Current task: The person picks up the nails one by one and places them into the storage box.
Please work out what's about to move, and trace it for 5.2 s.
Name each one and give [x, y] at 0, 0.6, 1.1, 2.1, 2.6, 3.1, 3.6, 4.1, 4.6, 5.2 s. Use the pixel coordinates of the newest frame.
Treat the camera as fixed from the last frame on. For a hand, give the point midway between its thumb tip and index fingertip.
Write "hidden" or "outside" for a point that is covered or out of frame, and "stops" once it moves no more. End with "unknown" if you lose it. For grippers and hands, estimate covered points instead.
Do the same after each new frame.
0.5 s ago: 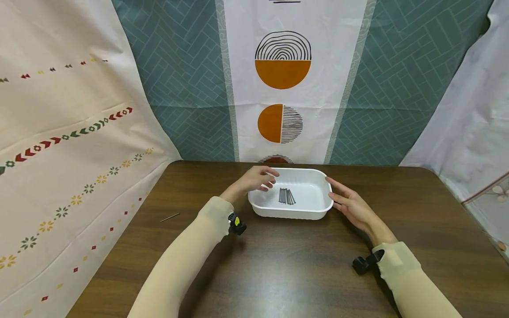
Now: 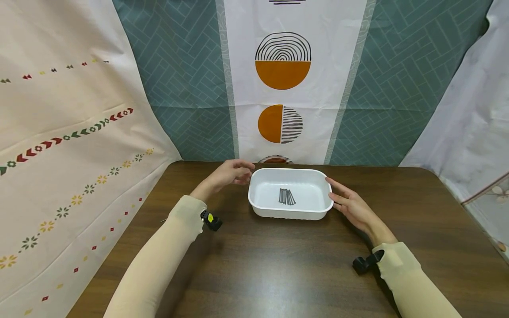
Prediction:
thin dark metal nail: [164, 220] [164, 220] [164, 220] [164, 220] [164, 220] [174, 214] [172, 214] hidden hidden hidden
left hand: [248, 170] [216, 176] [185, 187] [170, 210] [172, 214] [171, 215] [171, 215] [178, 204] [195, 192] [207, 188]

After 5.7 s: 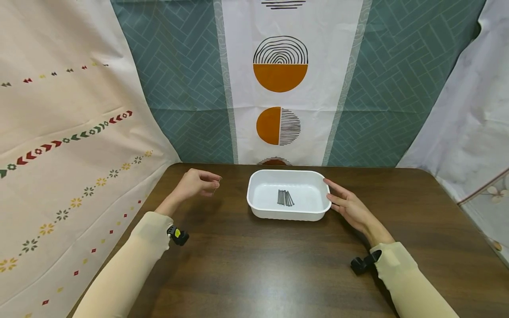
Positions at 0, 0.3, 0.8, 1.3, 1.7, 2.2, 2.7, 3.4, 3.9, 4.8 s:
thin dark metal nail: hidden hidden [228, 178] [238, 175] [249, 175] [260, 176] [270, 178] [275, 188] [276, 194] hidden
left hand: [216, 183] [221, 179] [228, 177] [239, 174] [247, 175] [261, 178] [271, 180] [276, 188] stops

